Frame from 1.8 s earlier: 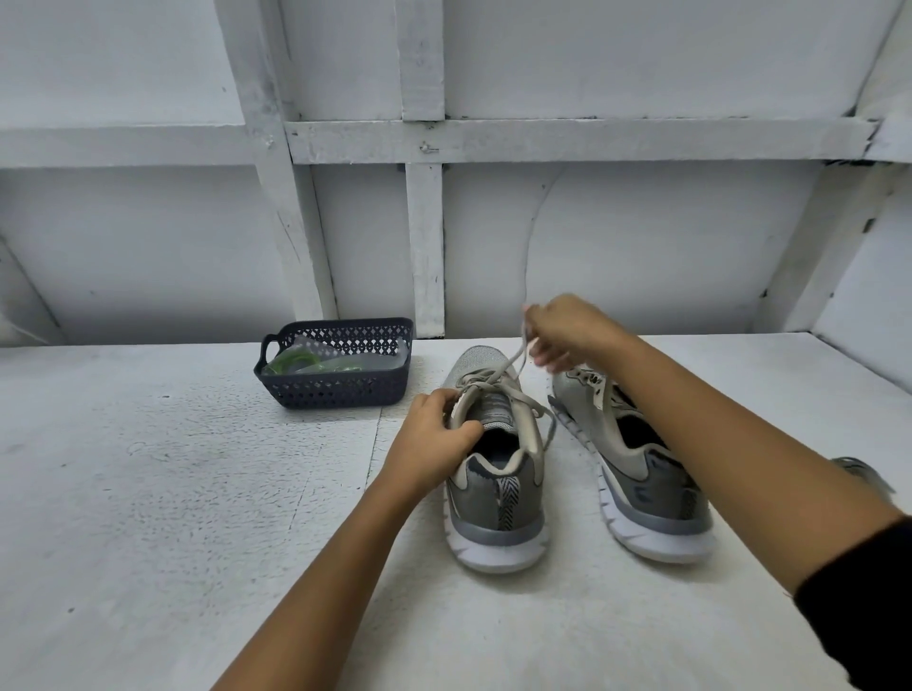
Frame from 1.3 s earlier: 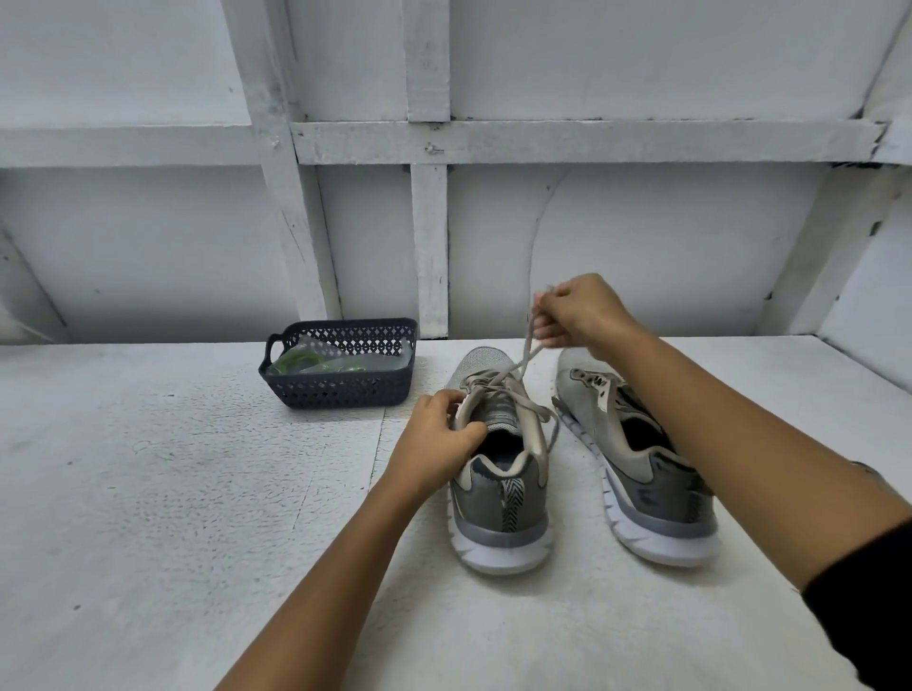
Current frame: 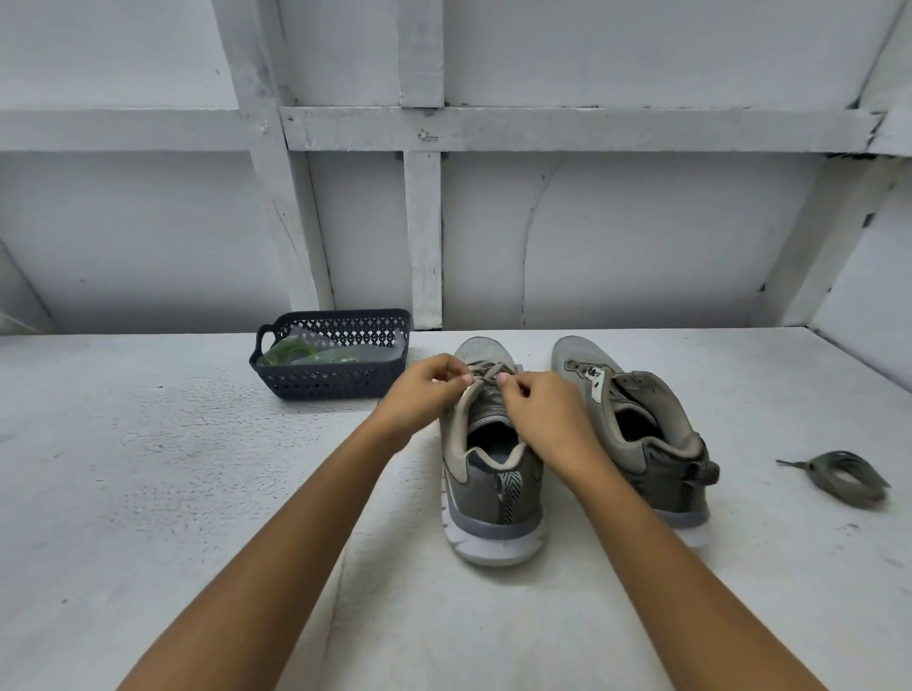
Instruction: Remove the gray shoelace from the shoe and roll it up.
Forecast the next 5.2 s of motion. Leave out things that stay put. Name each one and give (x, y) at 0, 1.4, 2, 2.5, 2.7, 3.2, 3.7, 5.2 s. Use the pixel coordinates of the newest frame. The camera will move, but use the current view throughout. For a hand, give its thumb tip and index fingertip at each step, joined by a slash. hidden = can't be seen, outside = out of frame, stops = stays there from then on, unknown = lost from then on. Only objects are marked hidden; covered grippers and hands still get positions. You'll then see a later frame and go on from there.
left hand: (469, 378)/(472, 384) (467, 372)/(468, 384) (467, 370)/(470, 377) (465, 367)/(470, 381) (441, 353)/(448, 359) (429, 377)/(436, 362) (446, 355)/(449, 358) (481, 424)/(467, 390)
right hand: (503, 367)/(501, 387) (506, 369)/(502, 383) (505, 370)/(502, 389) (504, 368)/(502, 388) (504, 370)/(503, 394) (535, 361)/(516, 356) (508, 343)/(516, 351) (504, 375)/(509, 383)

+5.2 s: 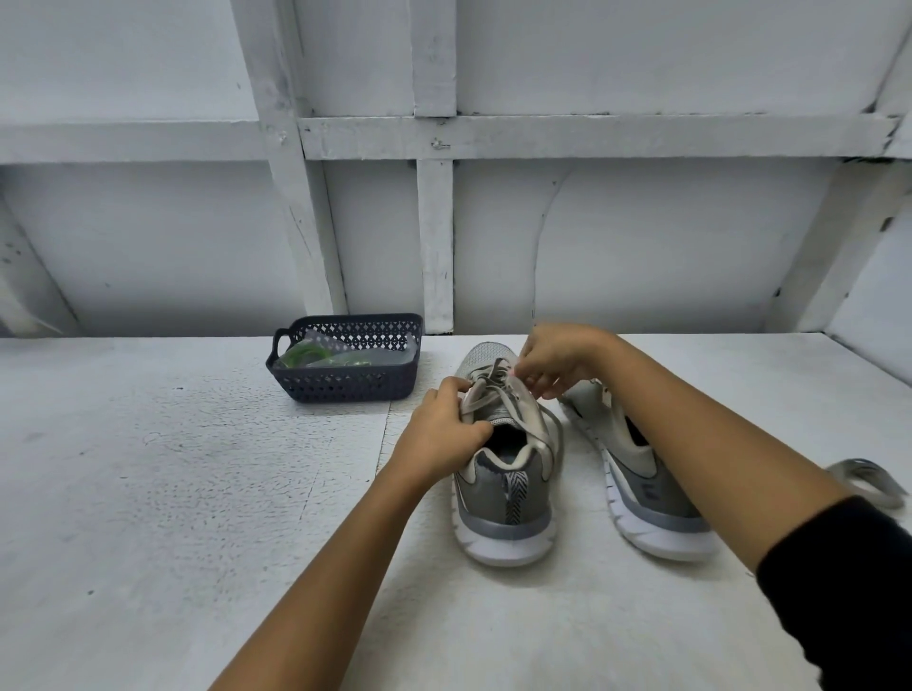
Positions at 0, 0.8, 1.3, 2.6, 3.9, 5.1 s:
left hand: (491, 427)/(478, 393) (492, 428)/(477, 389) (490, 426)/(475, 387) (485, 423)/(476, 385) (471, 353)/(471, 372) (471, 368)/(470, 384)
right hand: (514, 378)/(519, 386) (521, 308)/(531, 335) (531, 302)/(529, 322) (524, 367)/(525, 378) (527, 369)/(525, 394) (529, 369)/(527, 395)

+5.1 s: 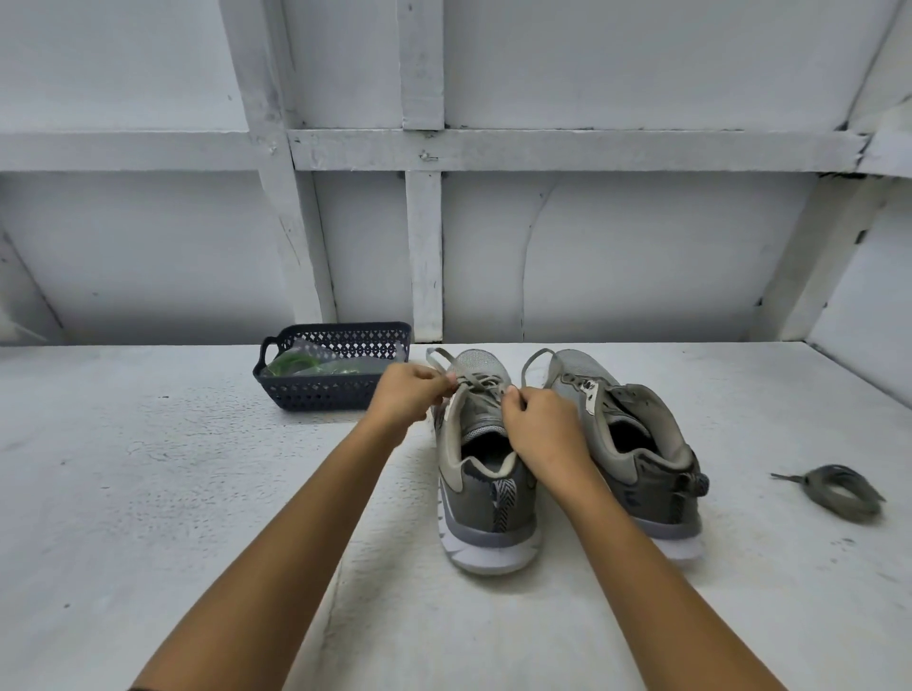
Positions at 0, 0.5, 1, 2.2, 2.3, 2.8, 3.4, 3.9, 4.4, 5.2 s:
left hand: (457, 377)/(456, 393) (465, 379)/(465, 395) (454, 364)/(456, 382) (414, 397)/(401, 430) (411, 401)/(389, 420) (452, 360)/(449, 359) (471, 425)/(455, 391) (477, 432)/(454, 402) (473, 429)/(458, 402) (471, 430)/(466, 408)
right hand: (514, 378)/(512, 404) (514, 378)/(514, 407) (513, 378)/(513, 407) (510, 363)/(520, 404) (519, 357)/(520, 382) (507, 368)/(504, 375) (502, 365)/(504, 379) (496, 364)/(503, 371) (496, 346)/(513, 353) (498, 364)/(506, 375)

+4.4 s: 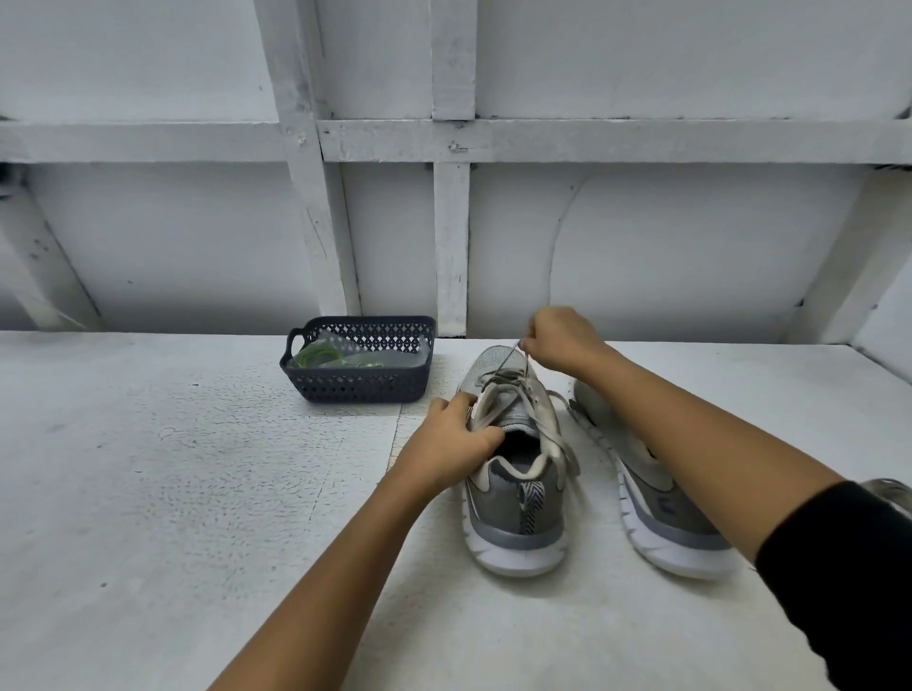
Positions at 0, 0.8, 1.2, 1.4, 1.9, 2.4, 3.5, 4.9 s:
left hand: (499, 428)/(483, 400) (498, 430)/(492, 406) (499, 430)/(494, 413) (499, 431)/(496, 415) (500, 430)/(498, 415) (498, 429)/(495, 411) (489, 378)/(487, 383) (496, 338)/(484, 370)
right hand: (523, 344)/(540, 351) (525, 362)/(534, 373) (515, 370)/(537, 386) (535, 337)/(533, 354) (527, 379)/(540, 383) (515, 360)/(541, 378) (531, 375)/(529, 398) (535, 372)/(539, 393)

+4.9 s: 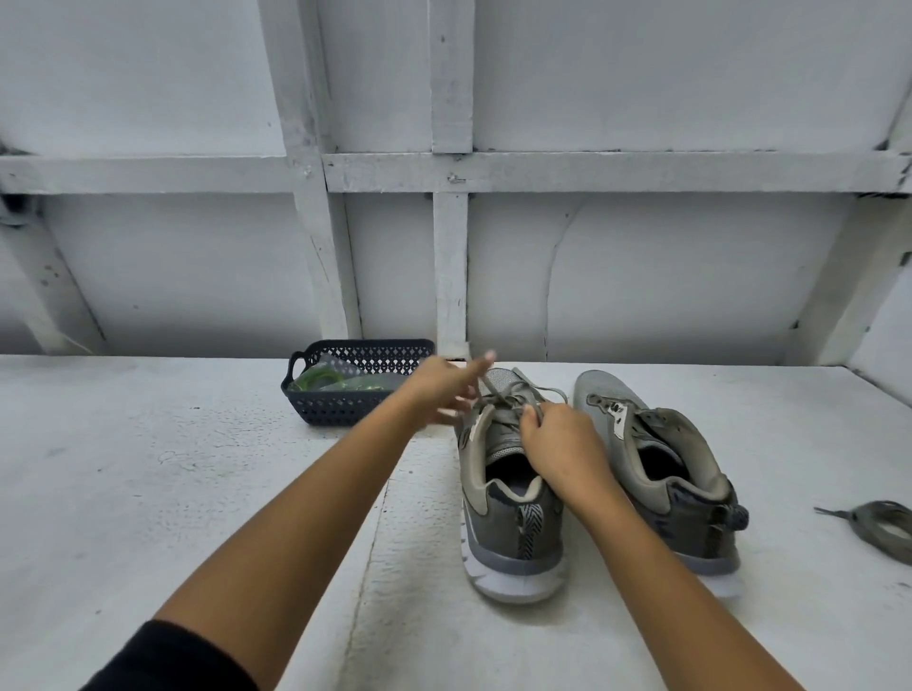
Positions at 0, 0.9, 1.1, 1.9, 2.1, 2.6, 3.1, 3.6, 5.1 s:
left hand: (494, 360)/(483, 392) (462, 349)/(468, 358) (443, 312)/(451, 334) (485, 404)/(483, 413) (457, 369)/(465, 376) (477, 393)/(487, 371) (476, 351)/(478, 353) (500, 441)/(502, 417) (500, 456)/(501, 426)
right hand: (533, 394)/(537, 415) (533, 394)/(539, 418) (533, 395)/(536, 421) (531, 396)/(537, 419) (528, 401)/(533, 432) (521, 381)/(503, 370) (514, 363)/(515, 364) (521, 433)/(530, 433) (518, 372)/(535, 380)

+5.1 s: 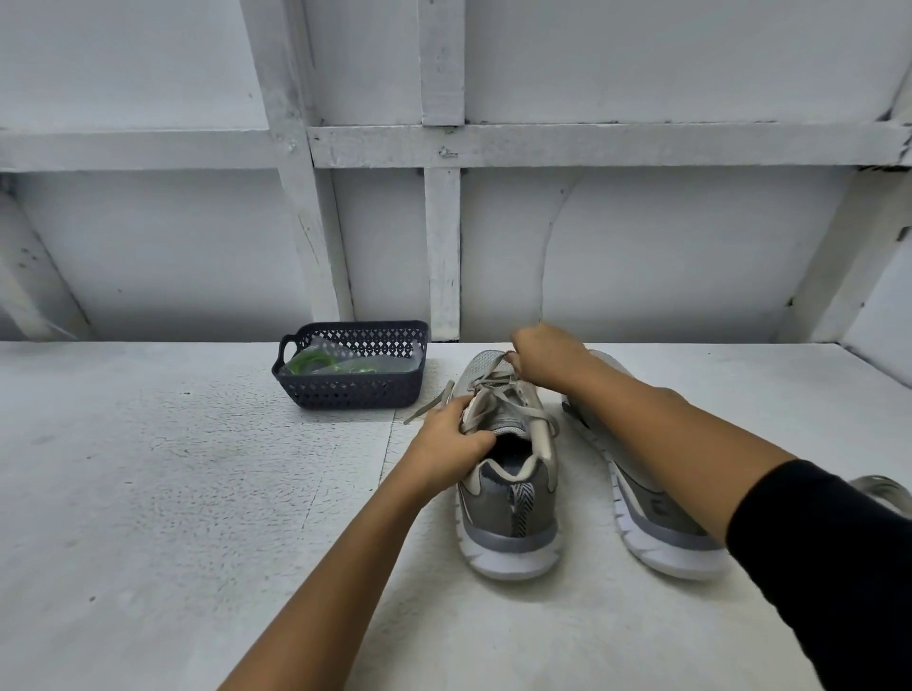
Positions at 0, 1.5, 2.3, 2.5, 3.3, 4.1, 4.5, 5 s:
left hand: (496, 437)/(497, 407) (492, 436)/(487, 400) (498, 439)/(484, 403) (498, 438)/(484, 404) (497, 437)/(486, 401) (475, 389)/(480, 389) (479, 363)/(478, 372) (483, 347)/(476, 339)
right hand: (513, 353)/(530, 361) (538, 299)/(538, 320) (506, 360)/(531, 375) (527, 363)/(525, 375) (548, 325)/(539, 335) (518, 404)/(517, 376) (528, 391)/(528, 405) (531, 388)/(528, 397)

